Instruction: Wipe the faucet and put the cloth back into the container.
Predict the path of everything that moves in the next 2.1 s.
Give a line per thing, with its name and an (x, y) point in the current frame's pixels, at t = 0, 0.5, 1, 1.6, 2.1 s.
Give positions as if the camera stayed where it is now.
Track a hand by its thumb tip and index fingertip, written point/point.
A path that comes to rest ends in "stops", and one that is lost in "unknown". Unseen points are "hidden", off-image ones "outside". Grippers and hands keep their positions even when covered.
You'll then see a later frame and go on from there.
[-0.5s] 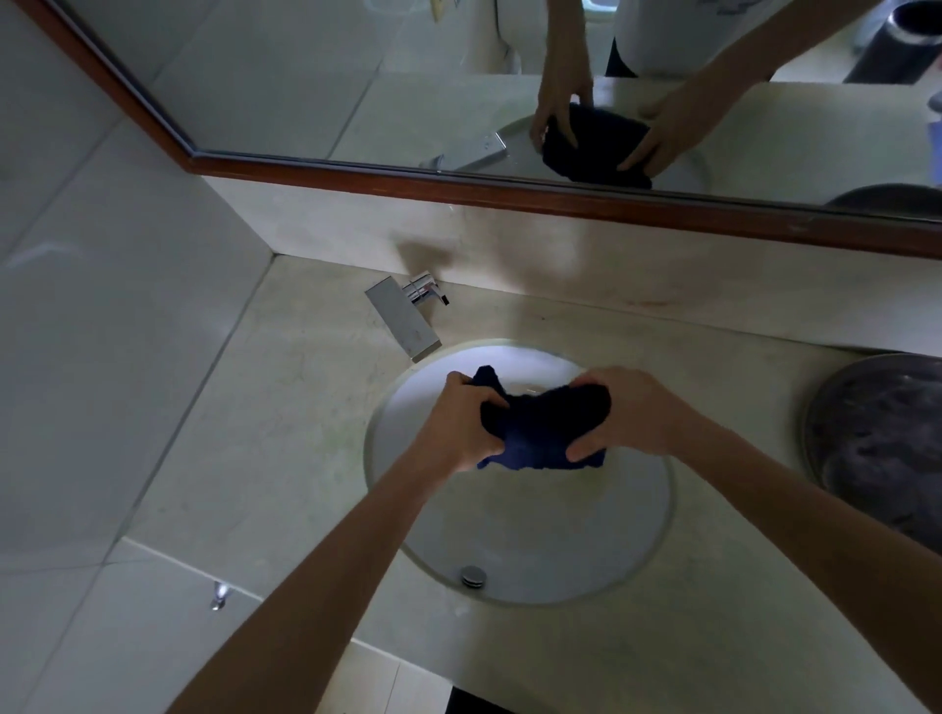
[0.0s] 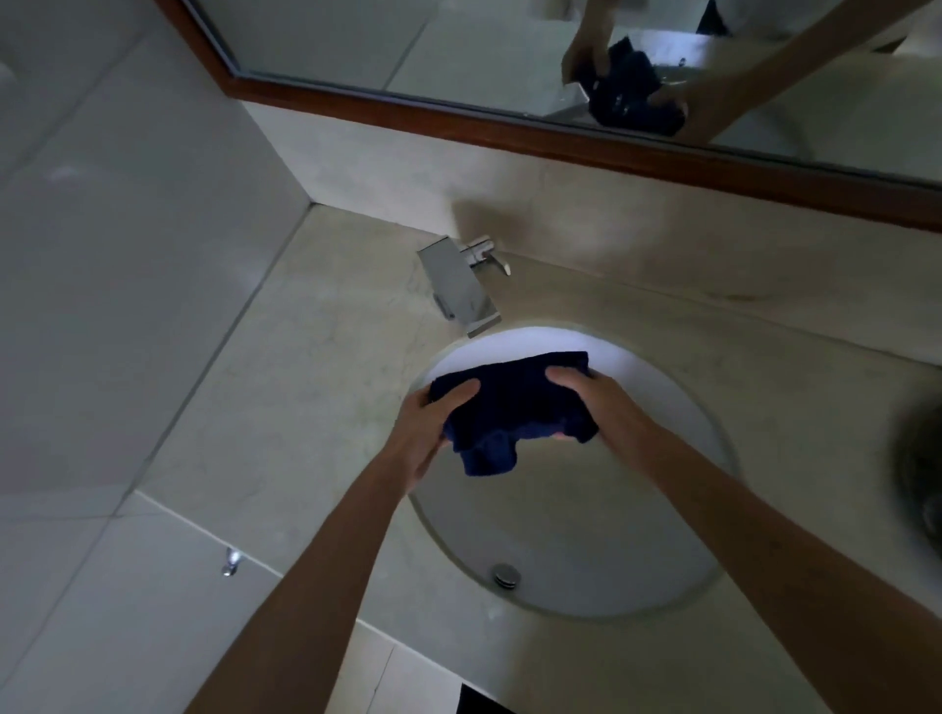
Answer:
dark blue cloth: (512, 405) (411, 317) (513, 331) (511, 320) (656, 407)
left hand: (478, 393)/(477, 388) (418, 294)/(397, 277) (474, 345)/(458, 354) (474, 340)/(456, 342) (605, 398)/(602, 374)
right hand: (544, 380)/(543, 389) (434, 318)/(455, 332) (516, 306)/(533, 304) (520, 304)/(533, 306) (701, 401)/(713, 399)

